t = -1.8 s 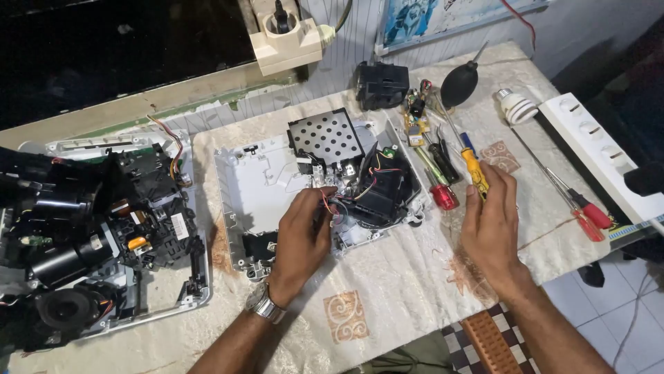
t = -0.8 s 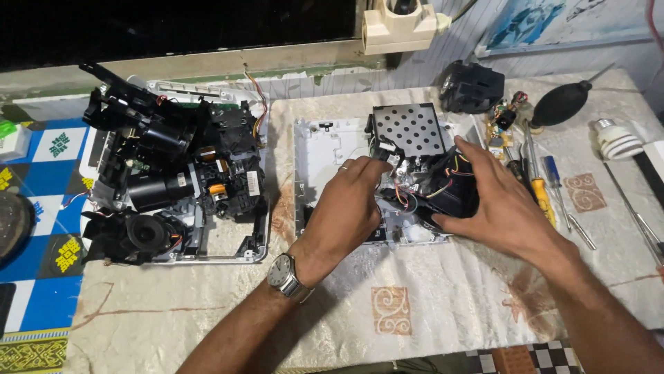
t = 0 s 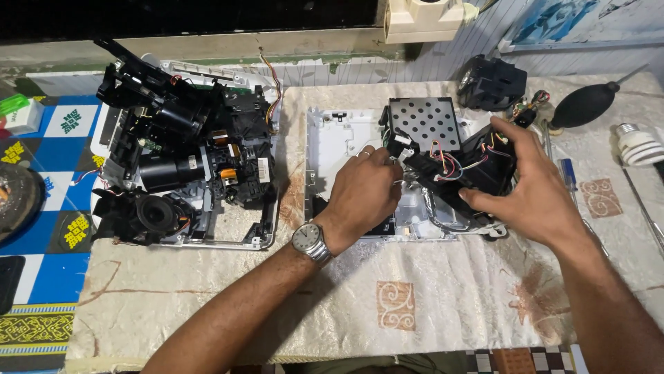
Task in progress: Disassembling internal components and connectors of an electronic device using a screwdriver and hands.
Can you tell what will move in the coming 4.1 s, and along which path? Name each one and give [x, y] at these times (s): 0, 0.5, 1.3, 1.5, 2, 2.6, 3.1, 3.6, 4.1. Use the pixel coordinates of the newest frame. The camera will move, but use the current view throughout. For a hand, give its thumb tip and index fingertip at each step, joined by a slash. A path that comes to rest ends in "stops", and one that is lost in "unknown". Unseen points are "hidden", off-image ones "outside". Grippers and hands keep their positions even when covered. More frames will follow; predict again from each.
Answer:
black plastic module with coloured wires: [469, 177] [473, 174] [470, 183] [473, 183] [487, 158] [485, 153] [483, 148] stops
left hand: [390, 187]/[395, 193] [385, 181]/[405, 164] [402, 183]/[395, 182] [397, 185]/[398, 190] [413, 208]/[411, 183] [397, 188]/[407, 178] [404, 196]/[402, 193] [397, 191]/[398, 190] [386, 184]/[403, 187]
right hand: [461, 197]/[495, 120] [464, 201]/[498, 122] [443, 209]/[498, 133] [448, 209]/[494, 134] [490, 211]/[489, 113] [489, 208]/[485, 120] [487, 199]/[483, 112] [488, 189]/[466, 107] [489, 202]/[475, 123]

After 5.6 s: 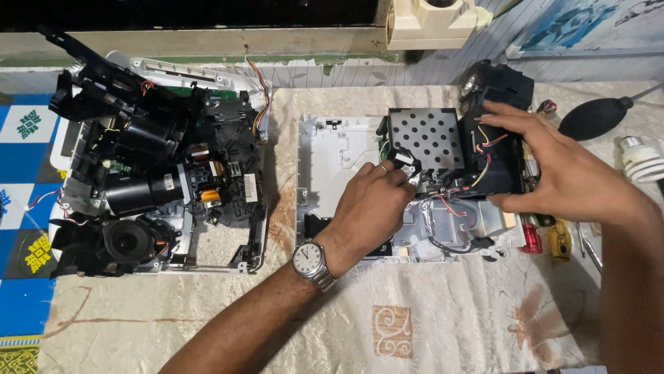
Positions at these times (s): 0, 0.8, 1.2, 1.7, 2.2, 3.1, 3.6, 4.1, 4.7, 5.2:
left hand: [388, 204]/[404, 203] [388, 200]/[409, 199] [412, 206]/[414, 201] [386, 198]/[403, 191] [378, 196]/[402, 198] [399, 199]/[409, 195] [390, 204]/[403, 205] [386, 198]/[402, 199] [396, 200]/[404, 198] [382, 199]/[395, 211]
right hand: [495, 206]/[483, 119] [501, 200]/[484, 112] [508, 197]/[488, 110] [497, 189]/[482, 105] [485, 199]/[468, 112] [497, 194]/[479, 125] [489, 196]/[470, 130] [486, 196]/[466, 127] [488, 197]/[464, 126] [488, 195]/[461, 129]

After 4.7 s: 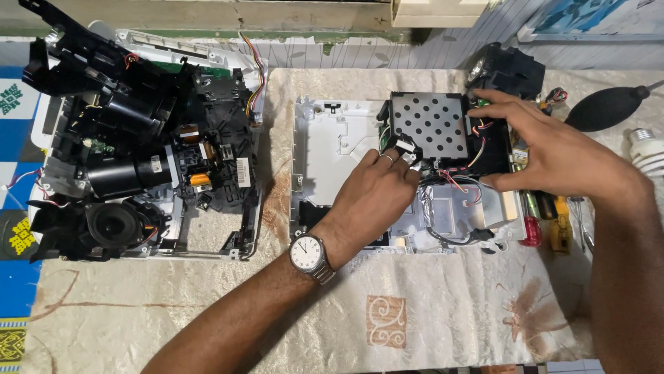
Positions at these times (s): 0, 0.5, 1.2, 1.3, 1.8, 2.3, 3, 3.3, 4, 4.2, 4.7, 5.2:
left hand: [395, 189]/[403, 186] [381, 187]/[394, 199] [391, 202]/[398, 206] [387, 205]/[398, 207] [386, 204]/[406, 198] [384, 190]/[389, 182] [370, 203]/[386, 206] [360, 197]/[391, 183] [364, 186]/[378, 190] [391, 196]/[384, 192] [377, 182]/[374, 188] [375, 192]/[377, 195]
right hand: [491, 187]/[469, 113] [490, 185]/[466, 115] [482, 186]/[462, 121] [481, 186]/[461, 120] [489, 159]/[486, 98] [493, 143]/[492, 103] stops

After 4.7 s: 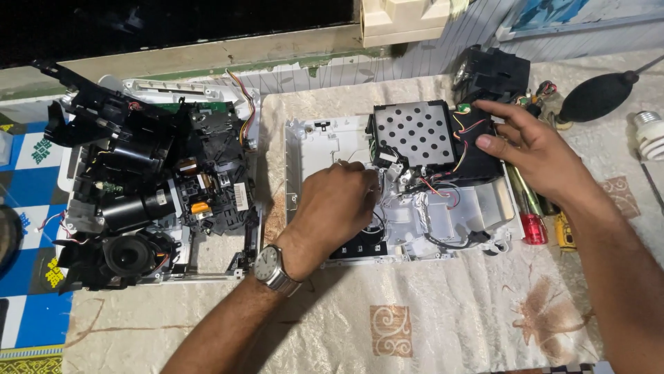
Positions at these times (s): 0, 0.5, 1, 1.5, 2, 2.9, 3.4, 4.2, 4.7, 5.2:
yellow-handled screwdriver: [562, 221] [562, 221] [562, 221] [562, 221] [562, 221] [562, 221] [562, 221] [624, 221] [655, 114] [580, 92]
left hand: [368, 192]/[367, 198] [369, 201]/[371, 204] [369, 195]/[370, 191] [374, 200]/[374, 197] [382, 192]/[383, 188] [429, 208]/[432, 206] [409, 208]/[406, 206] [388, 177]/[388, 177] [399, 175]/[398, 174] [394, 165]/[400, 162]
right hand: [481, 142]/[477, 104] [480, 141]/[475, 105] [473, 146]/[487, 105] [533, 105]/[523, 91] [499, 149]/[496, 140] [446, 205]/[446, 206] [582, 163]/[571, 165] [615, 196]/[588, 180] [595, 113]/[566, 118] [542, 95]/[516, 109]

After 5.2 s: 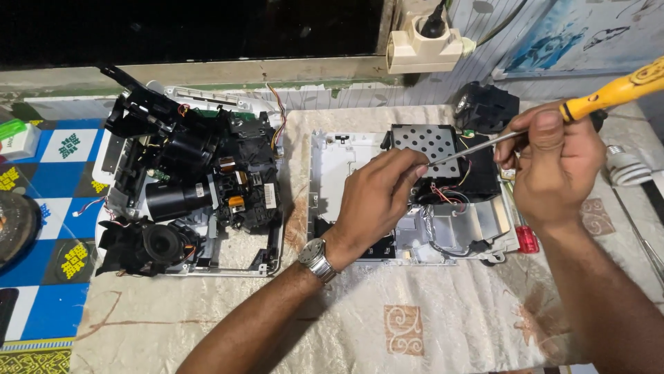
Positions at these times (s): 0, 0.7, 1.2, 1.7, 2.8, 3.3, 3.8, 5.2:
yellow-handled screwdriver: [582, 106] [578, 95] [565, 99] [550, 110] [465, 129] [464, 130] [462, 134] [470, 149]
left hand: [421, 168]/[425, 167] [417, 166]/[421, 163] [416, 167]/[422, 163] [415, 168]/[420, 166] [391, 153]/[404, 146] [390, 157]/[404, 147] [394, 163]/[410, 151] [453, 168]/[439, 162]
right hand: [545, 115]/[522, 127] [547, 102]/[522, 121] [532, 107]/[514, 123] [490, 129]/[489, 126] [435, 164]/[448, 161] [436, 163]/[457, 169] [435, 174]/[442, 159] [472, 160]/[463, 118]

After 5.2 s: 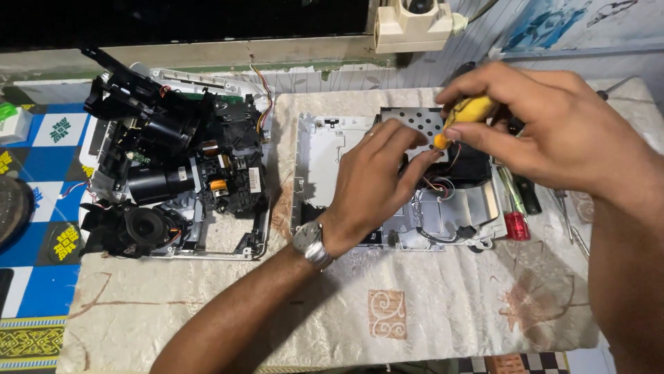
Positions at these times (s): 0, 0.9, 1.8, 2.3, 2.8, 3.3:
yellow-handled screwdriver: [450, 130] [443, 121] [434, 122] [441, 130] [453, 140] [454, 130]
left hand: [436, 151]/[424, 144] [438, 258]/[463, 217] [455, 277]/[471, 262] [450, 277]/[456, 272] [446, 281]/[453, 275] [447, 280]/[452, 277]
right hand: [455, 142]/[446, 98] [453, 99]/[428, 61] [456, 109]/[427, 71] [467, 126]/[440, 89] [435, 147]/[468, 111] [446, 119]/[476, 81]

